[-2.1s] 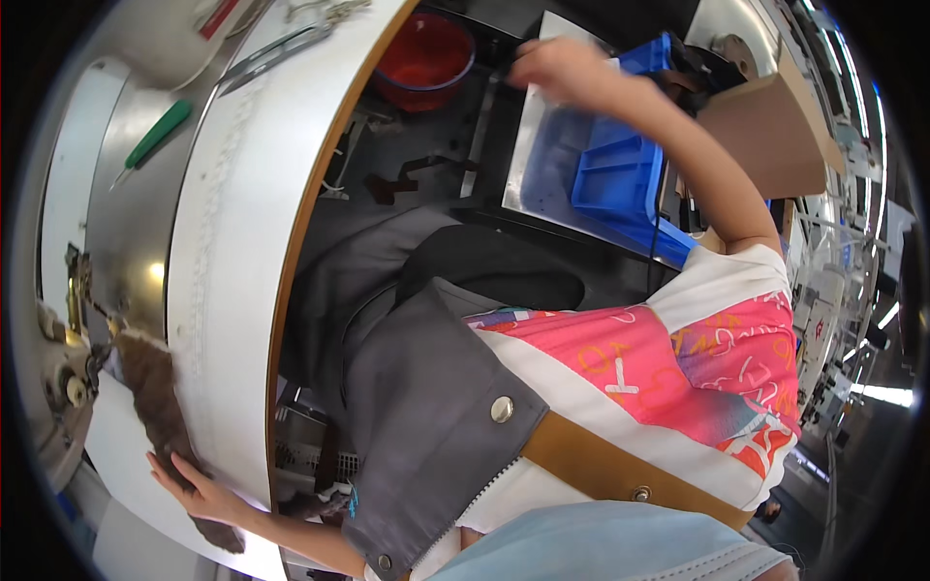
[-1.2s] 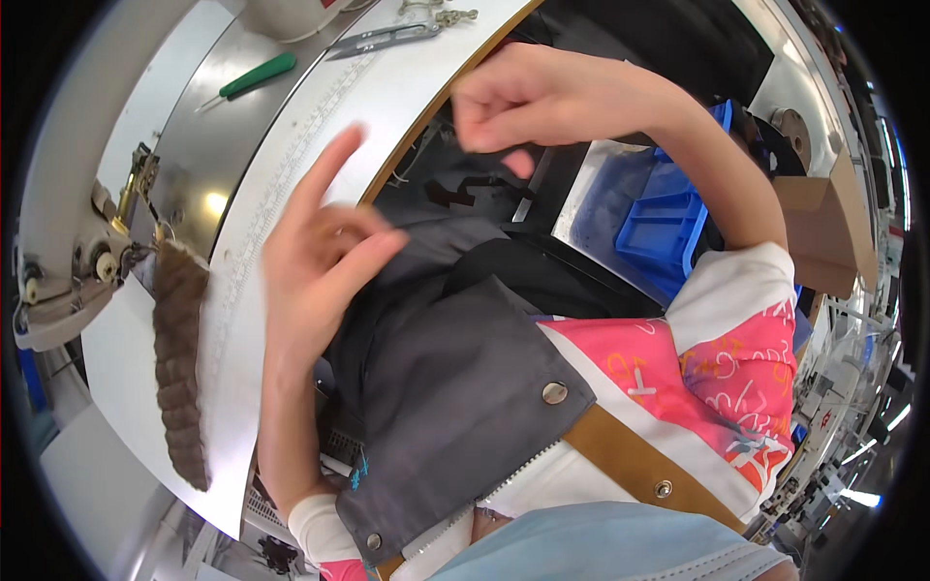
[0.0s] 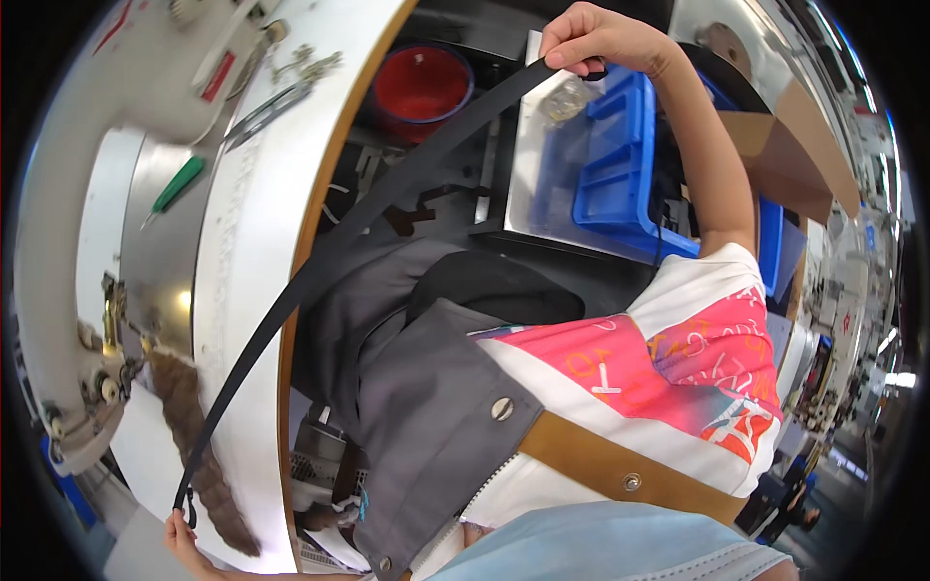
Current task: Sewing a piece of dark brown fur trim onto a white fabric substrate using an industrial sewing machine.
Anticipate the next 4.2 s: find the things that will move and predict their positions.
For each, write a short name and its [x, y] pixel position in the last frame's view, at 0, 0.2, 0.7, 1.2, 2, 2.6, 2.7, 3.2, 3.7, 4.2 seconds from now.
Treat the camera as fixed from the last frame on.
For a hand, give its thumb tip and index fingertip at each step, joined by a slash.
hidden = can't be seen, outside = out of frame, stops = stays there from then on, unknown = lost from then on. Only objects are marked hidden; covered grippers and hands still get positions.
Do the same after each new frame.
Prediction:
black ribbon: [334, 244] [268, 321] [232, 434] [223, 444] [228, 407] [224, 441] [237, 400] [228, 443] [226, 439] [230, 495]
left hand: [173, 512]/[182, 513] [205, 572]/[211, 576] [227, 434]/[231, 422] [219, 461]/[230, 459] [237, 427]/[247, 409] outside outside/[213, 577] [220, 463]/[174, 429] [220, 468]/[189, 456] [220, 403]/[228, 378]
right hand: [549, 61]/[545, 67] [369, 131]/[382, 141] [225, 427]/[244, 422] [218, 374]/[228, 368] [230, 393]/[225, 386] [222, 380]/[247, 379] [223, 356]/[242, 351] [228, 434]/[237, 424] [231, 364]/[234, 356] [209, 336]/[191, 363]

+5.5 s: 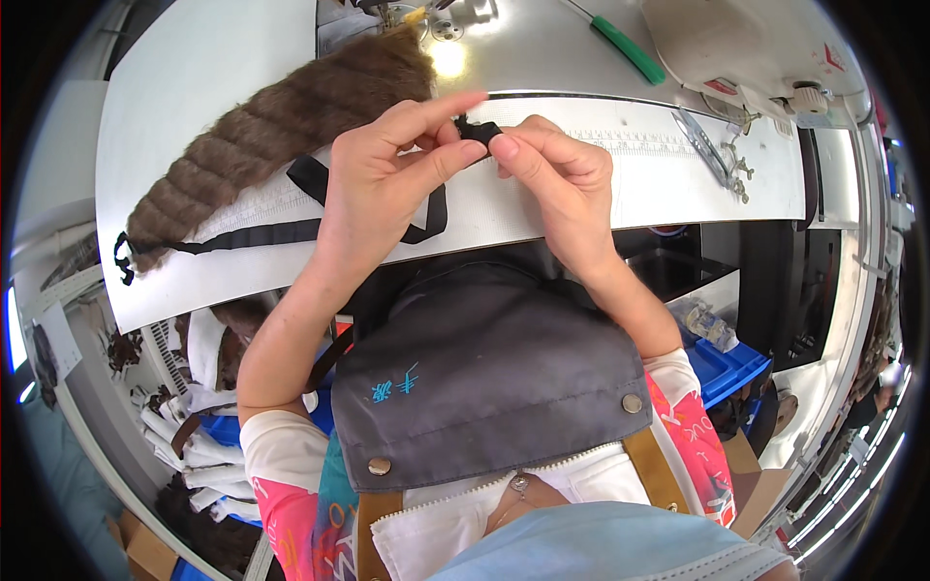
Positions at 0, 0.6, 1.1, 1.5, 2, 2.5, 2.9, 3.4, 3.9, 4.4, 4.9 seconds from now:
brown fur strip with white backing: [269, 131] [269, 131] [269, 131] [271, 148] [270, 151] [243, 135] [248, 119] [246, 94] [230, 95] [226, 87] [250, 112]
black ribbon: [310, 179] [306, 175] [315, 209] [290, 200] [296, 206] [307, 220] [312, 203] [317, 167] [309, 159] [305, 143] [293, 158]
left hand: [473, 148]/[479, 106] [459, 157]/[464, 157] [218, 134]/[232, 126] [392, 74]/[386, 82] [372, 83]/[365, 96] [353, 112]/[376, 79] [345, 95]/[369, 65] [356, 61]/[378, 40] [348, 57]/[370, 36] [342, 48]/[366, 28] [316, 40]/[320, 27]
right hand: [496, 151]/[486, 144] [486, 159]/[501, 162] [475, 126]/[466, 99] [411, 140]/[386, 114] [438, 116]/[405, 88] [431, 107]/[396, 84] [437, 85]/[391, 70] [437, 65]/[403, 49] [437, 61]/[410, 44] [484, 75]/[451, 64] [487, 74]/[466, 65]

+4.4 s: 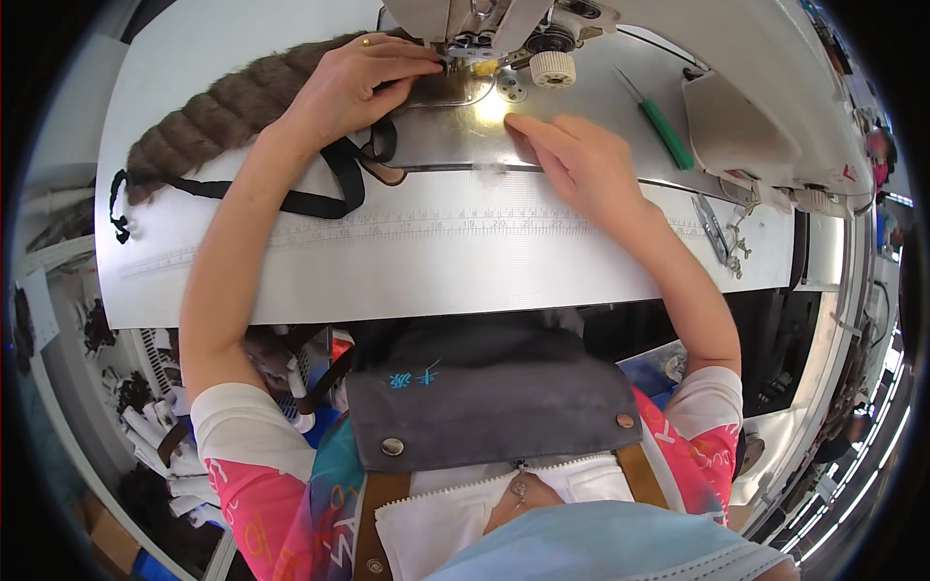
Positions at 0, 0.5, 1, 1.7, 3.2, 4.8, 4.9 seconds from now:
brown fur strip with white backing: [269, 90] [286, 121] [380, 257] [378, 260] [331, 250] stops
black ribbon: [346, 171] [325, 180] [422, 257] [407, 265] [346, 262] stops
metal thread snips: [712, 229] [712, 229] [712, 229] [591, 180] [679, 205] stops
left hand: [401, 78]/[430, 62] [371, 59]/[376, 44] [359, 149]/[338, 111] [385, 165]/[382, 145] [323, 145]/[330, 137] [322, 142]/[332, 130] [322, 135]/[335, 121]
right hand: [537, 140]/[511, 123] [541, 141]/[525, 128] [548, 170]/[537, 153] [613, 208]/[617, 183] [469, 48]/[474, 63] [467, 64]/[475, 77] [467, 62]/[475, 74]

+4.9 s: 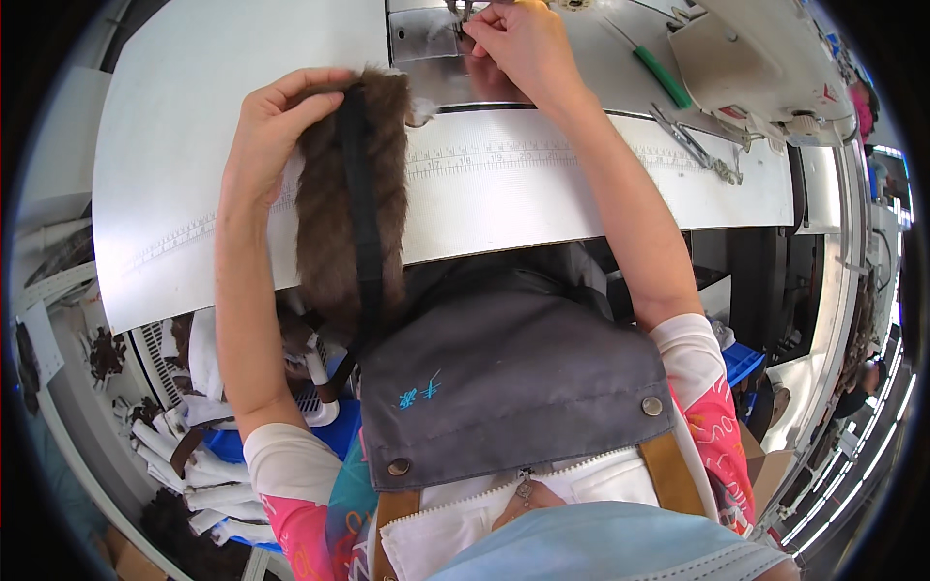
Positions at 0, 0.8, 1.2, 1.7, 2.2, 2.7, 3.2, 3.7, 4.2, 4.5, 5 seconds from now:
brown fur strip with white backing: [349, 211] [361, 187] [365, 186] [366, 187] [368, 189] [366, 177] [366, 184] [387, 203] [305, 203] [452, 203] [541, 237]
black ribbon: [365, 218] [316, 245] [319, 243] [321, 236] [325, 231] [321, 227] [334, 212] [354, 232] [278, 221] [430, 241] [541, 245]
left hand: [338, 87]/[349, 78] [436, 29]/[429, 21] [432, 27]/[423, 19] [431, 28]/[424, 19] [433, 26]/[424, 18] [411, 23]/[400, 15] [432, 54]/[420, 49] [444, 77]/[436, 73] [295, 44]/[295, 41] [430, 101]/[427, 15] [457, 181]/[467, 179]
right hand: [469, 20]/[477, 33] [472, 28]/[469, 25] [491, 44]/[493, 41] [470, 26]/[467, 23] [486, 45]/[496, 46] [538, 75]/[548, 83] [475, 64]/[471, 52] [460, 85]/[467, 77] [484, 185]/[477, 143] [478, 218]/[459, 208] [639, 294]/[639, 285]

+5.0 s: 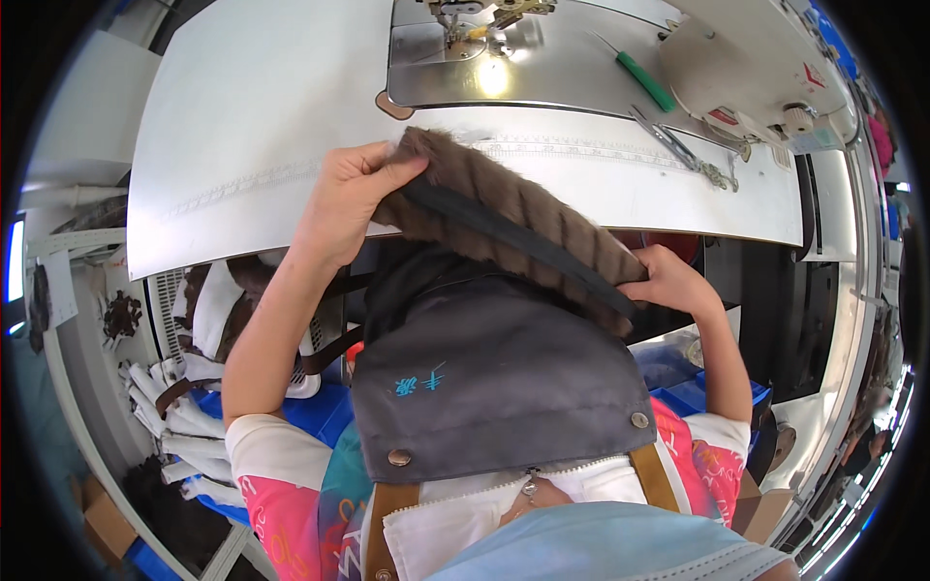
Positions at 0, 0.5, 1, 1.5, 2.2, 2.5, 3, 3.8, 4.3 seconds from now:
brown fur strip with white backing: [509, 225] [491, 210] [468, 199] [468, 219] [446, 227] [437, 221] [450, 227] [470, 190] [472, 174]
black ribbon: [509, 232] [472, 222] [428, 211] hidden hidden hidden hidden [506, 223] [512, 205]
left hand: [422, 164]/[433, 165] [391, 171]/[413, 172] [407, 177]/[436, 179] [427, 197]/[447, 176] [425, 209]/[448, 196] [424, 225]/[440, 191] [426, 217]/[433, 201] [443, 70]/[442, 72] [398, 88]/[427, 60]
right hand: [619, 296]/[621, 288] [421, 245]/[402, 200] [462, 247]/[446, 228] [472, 220]/[485, 207] [456, 240]/[477, 231] [462, 229]/[480, 225] [455, 229]/[466, 211] [459, 111]/[452, 100] [461, 101]/[454, 89]

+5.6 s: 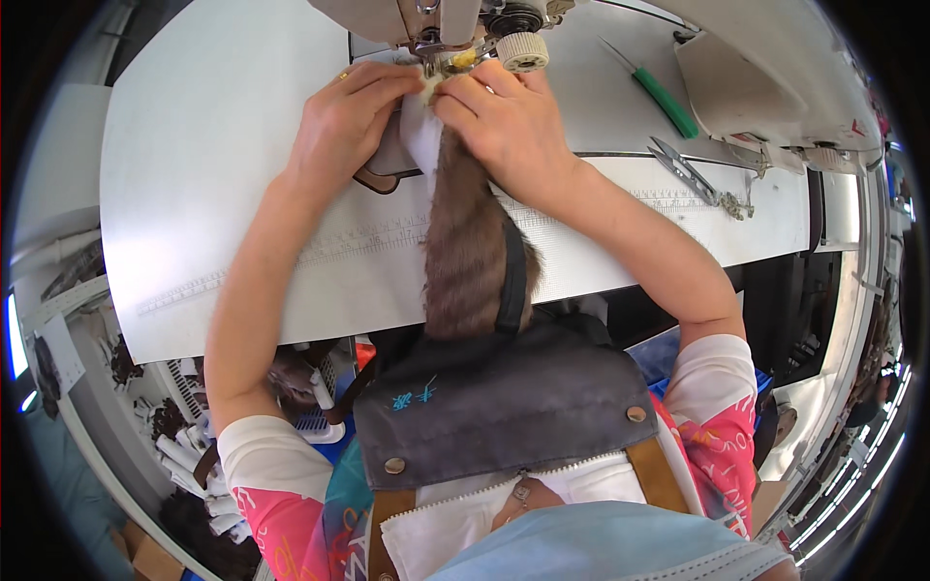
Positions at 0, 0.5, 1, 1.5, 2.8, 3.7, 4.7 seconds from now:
brown fur strip with white backing: [468, 225] [442, 238] [431, 257] [438, 288] [433, 239] [438, 234] [443, 246]
black ribbon: [513, 276] [492, 276] [458, 272] [431, 287] hidden hidden hidden
left hand: [392, 93]/[413, 78] [450, 286]/[443, 253] [438, 319]/[450, 311] [441, 333]/[447, 318] [442, 386]/[427, 377] [436, 185]/[439, 126] [437, 185]/[440, 123]
right hand: [456, 123]/[450, 114] [502, 286]/[488, 263] [455, 297]/[464, 321] [456, 171]/[451, 206] [448, 329]/[431, 337] [722, 182]/[723, 161] [481, 195]/[476, 154]

